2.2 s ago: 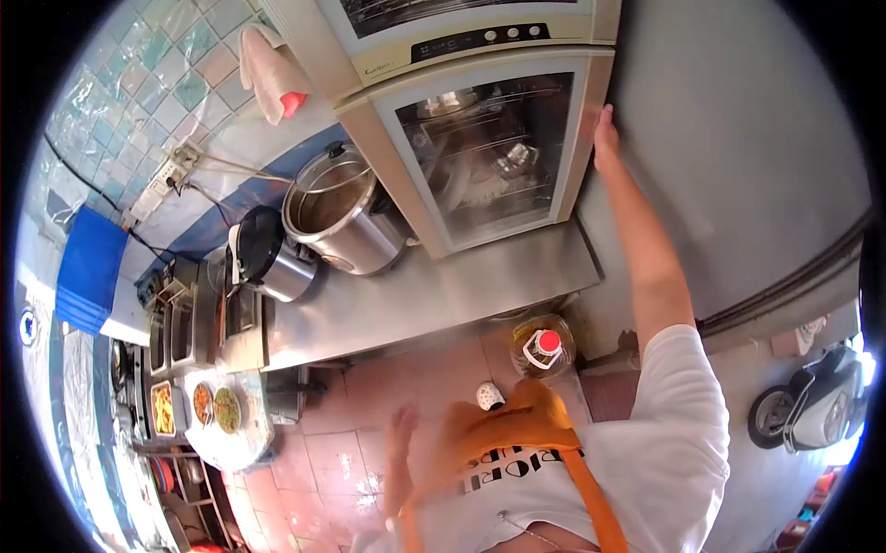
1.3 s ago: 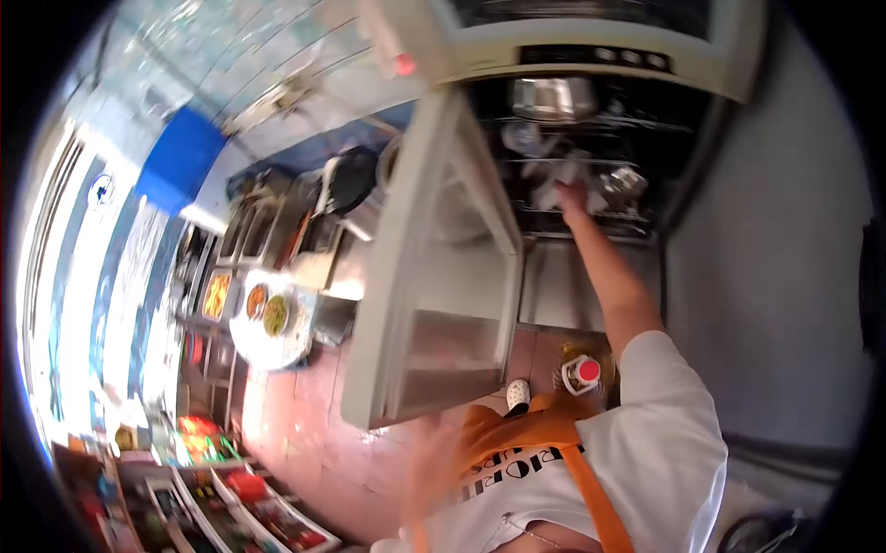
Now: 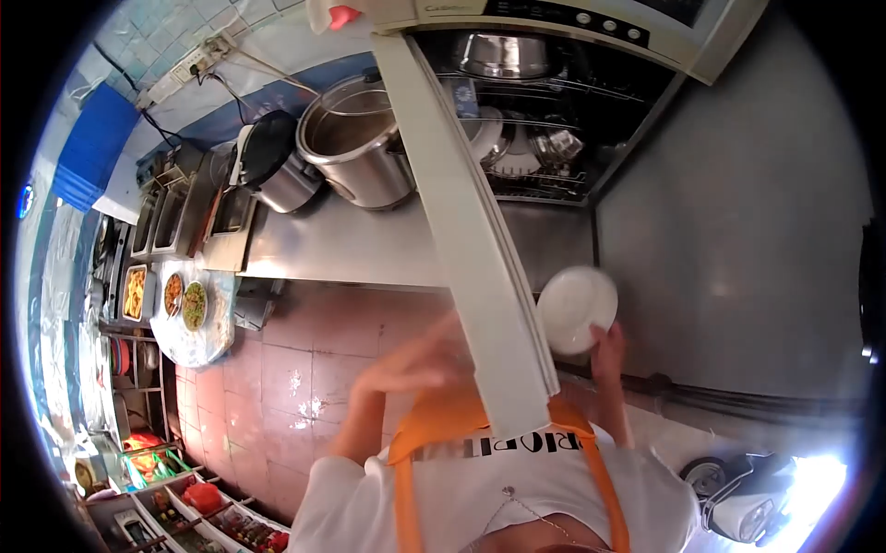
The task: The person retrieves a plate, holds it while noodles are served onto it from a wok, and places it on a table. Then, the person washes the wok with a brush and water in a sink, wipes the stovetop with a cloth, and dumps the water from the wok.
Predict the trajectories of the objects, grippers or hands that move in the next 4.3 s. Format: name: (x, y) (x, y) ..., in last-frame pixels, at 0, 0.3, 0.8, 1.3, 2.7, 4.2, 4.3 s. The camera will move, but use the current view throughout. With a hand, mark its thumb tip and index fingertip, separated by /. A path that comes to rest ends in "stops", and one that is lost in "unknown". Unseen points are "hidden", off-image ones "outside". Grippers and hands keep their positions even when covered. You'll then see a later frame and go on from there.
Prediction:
glass cabinet door: (464, 235) (548, 164) (532, 156) stops
white plate with printed characters: (576, 310) (581, 371) (421, 360) (276, 479) (136, 445) (115, 330) (117, 332)
left hand: (445, 382)/(459, 310) (574, 297)/(565, 243) (387, 369)/(397, 354) (278, 504)/(278, 494) (135, 460)/(139, 457) (112, 330)/(120, 330) (113, 331)/(121, 331)
right hand: (594, 327)/(599, 311) (595, 382)/(597, 368) (464, 390)/(451, 388) (314, 407)/(315, 403) (147, 376)/(149, 373) (169, 394)/(173, 397) (178, 406)/(181, 410)

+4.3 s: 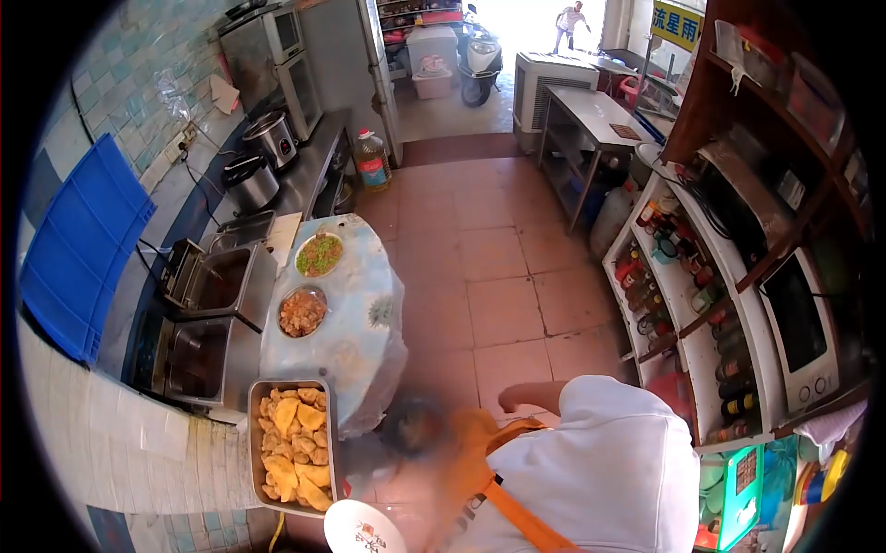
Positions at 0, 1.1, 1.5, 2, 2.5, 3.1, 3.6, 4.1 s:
left hand: (361, 540)/(364, 522) outside/(366, 543) outside outside outside outside outside outside

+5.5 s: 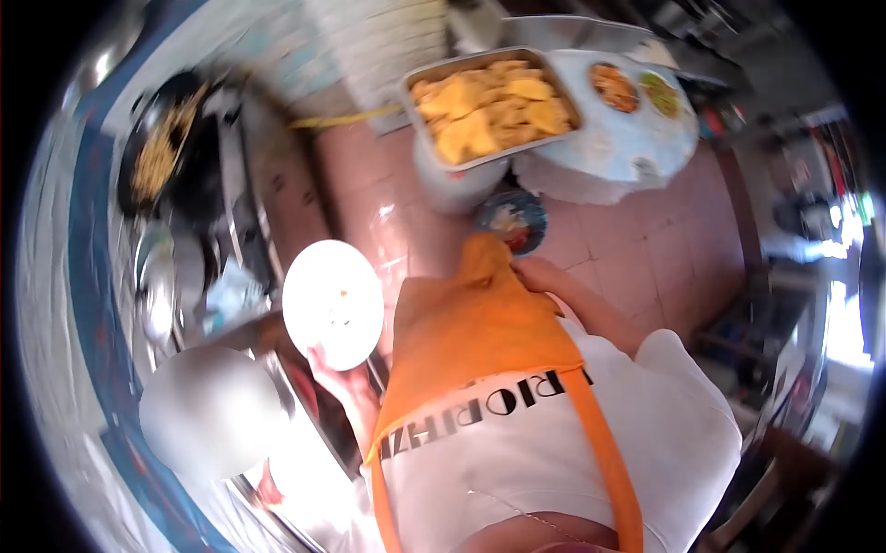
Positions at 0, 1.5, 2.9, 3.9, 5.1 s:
white plate with printed characters: (332, 304) (157, 327) (156, 301) (151, 294) (137, 229)
long metal spatula: hidden (163, 96) (122, 133) (143, 117) (159, 131)
stir-fried noodles: (163, 145) (163, 145) (163, 158) (161, 173) (165, 179)
left hand: (304, 348)/(312, 324) (152, 380)/(156, 364) (151, 317)/(162, 327) (144, 310)/(158, 320) (128, 265)/(136, 264)
right hand: (512, 278)/(511, 274) (175, 83)/(188, 80) (112, 113)/(115, 110) (138, 92)/(143, 87) (166, 102)/(163, 106)

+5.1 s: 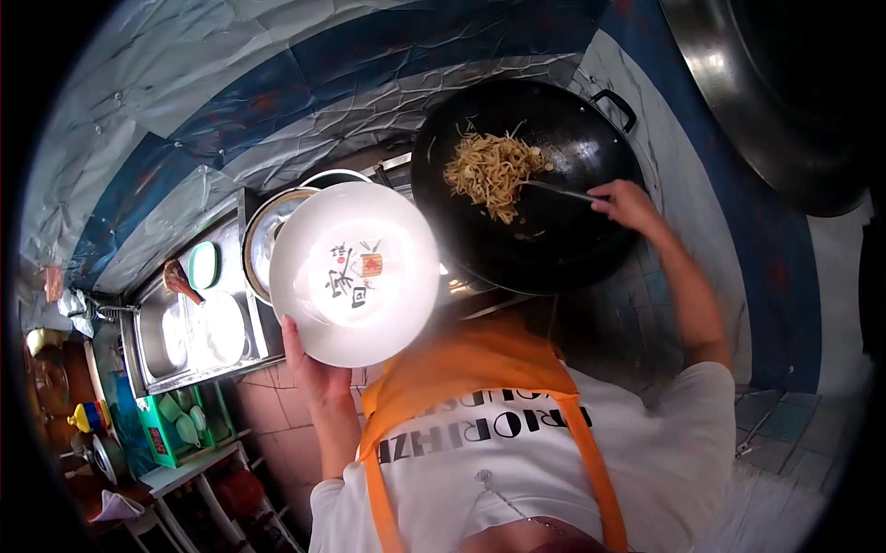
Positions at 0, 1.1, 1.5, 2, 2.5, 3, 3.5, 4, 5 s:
white plate with printed characters: (354, 274) (486, 164) (477, 165) (474, 159) (434, 183) (369, 200) (358, 211) (371, 215) (468, 181)
long metal spatula: (554, 189) (604, 168) (598, 146) (606, 144) (616, 143) (550, 182) (565, 149) (547, 198) (627, 151)
stir-fried noodles: (491, 171) (492, 159) (481, 167) (480, 169) (437, 183) (368, 199) (358, 213) (371, 217) (482, 162)
left hand: (285, 317)/(304, 289) (432, 175)/(451, 163) (418, 182)/(441, 165) (418, 178)/(438, 161) (360, 213)/(389, 190) (285, 251)/(316, 216) (279, 260)/(307, 229) (290, 263)/(320, 232) (398, 187)/(426, 175)
right hand: (597, 207)/(593, 195) (688, 213)/(678, 185) (710, 207)/(685, 175) (716, 213)/(705, 177) (686, 198)/(680, 176) (600, 190)/(584, 183) (612, 177)/(598, 166) (592, 214)/(584, 200) (724, 217)/(712, 184)

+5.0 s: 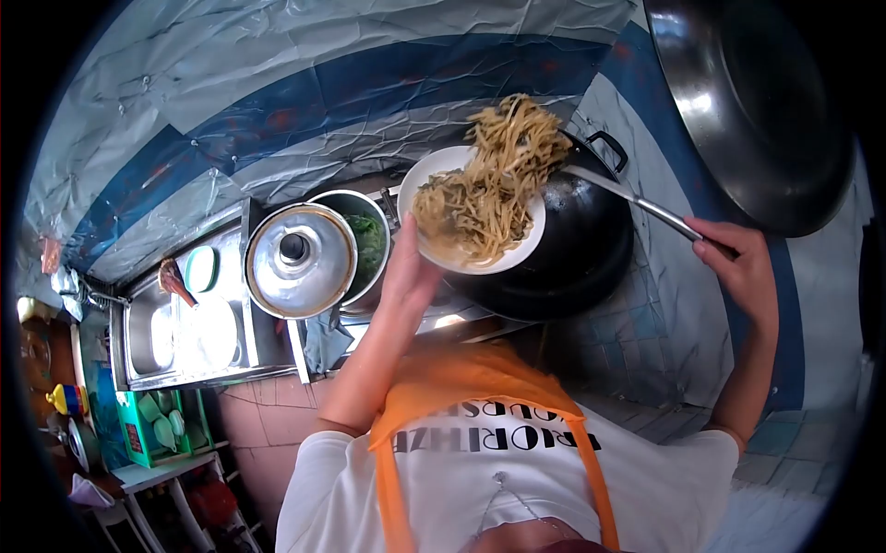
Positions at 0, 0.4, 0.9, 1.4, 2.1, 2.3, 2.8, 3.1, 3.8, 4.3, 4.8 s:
white plate with printed characters: (471, 212) (482, 204) (483, 203) (487, 208) (365, 233) (336, 254) (310, 262) (297, 264) (294, 268) (317, 266) (319, 267)
long metal spatula: (616, 189) (598, 194) (605, 178) (638, 164) (607, 245) (554, 245) (583, 246) (548, 271) (549, 228) (606, 235) (584, 154)
stir-fried noodles: (487, 194) (486, 194) (483, 208) (489, 212) (368, 235) (339, 254) (313, 261) (300, 263) (297, 269) (319, 267) (322, 267)
left hand: (407, 212)/(432, 203) (420, 208)/(446, 199) (422, 205)/(448, 194) (425, 211)/(451, 202) (282, 272)/(311, 243) (260, 299)/(287, 270) (242, 312)/(268, 284) (234, 315)/(259, 285) (231, 319)/(254, 290) (241, 311)/(272, 281) (240, 312)/(270, 281)
right hand: (701, 246)/(691, 217) (688, 259)/(673, 231) (714, 249)/(687, 225) (741, 241)/(719, 213) (650, 234)/(645, 228) (601, 236)/(595, 232) (621, 233)/(613, 227) (599, 254)/(587, 251) (592, 237)/(587, 229) (641, 238)/(642, 233) (624, 167)/(621, 168)

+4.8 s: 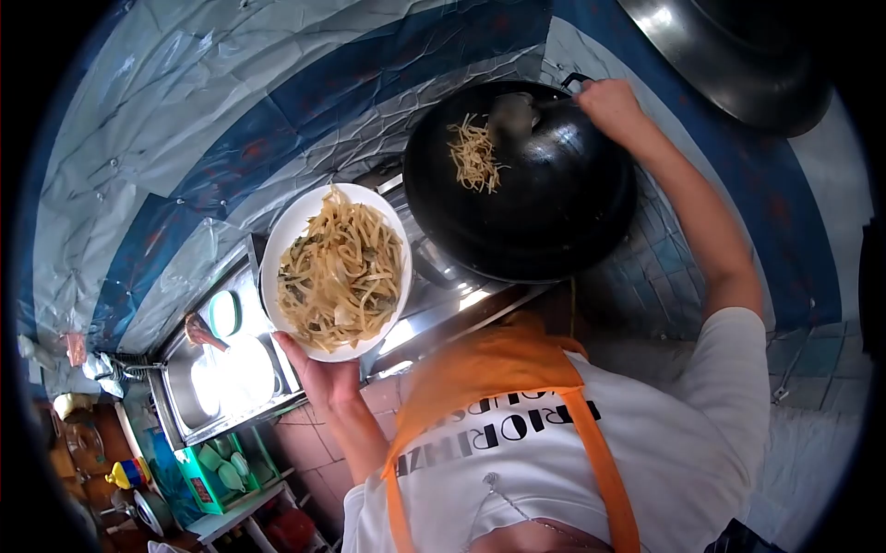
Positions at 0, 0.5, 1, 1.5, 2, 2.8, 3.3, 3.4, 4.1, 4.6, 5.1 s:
white plate with printed characters: (336, 272) (342, 272) (348, 272) (412, 248) (470, 195) (409, 226) (336, 260) (336, 263) (327, 269) (316, 280) (309, 305)
long metal spatula: (551, 104) (505, 117) (558, 186) (549, 128) (585, 136) (586, 172) (555, 186) (559, 161) (554, 140) (555, 162) (544, 175)
stir-fried noodles: (339, 272) (344, 272) (349, 272) (414, 250) (473, 196) (411, 226) (339, 258) (338, 262) (328, 266) (318, 279) (312, 304)
right hand: (592, 106)/(589, 107) (553, 112)/(538, 107) (615, 186)/(603, 174) (630, 163)/(623, 140) (702, 214)/(692, 187) (620, 229)/(618, 243) (590, 246)/(602, 255) (594, 230)/(598, 244) (602, 210)/(604, 228) (611, 185)/(596, 168) (592, 169)/(581, 163)

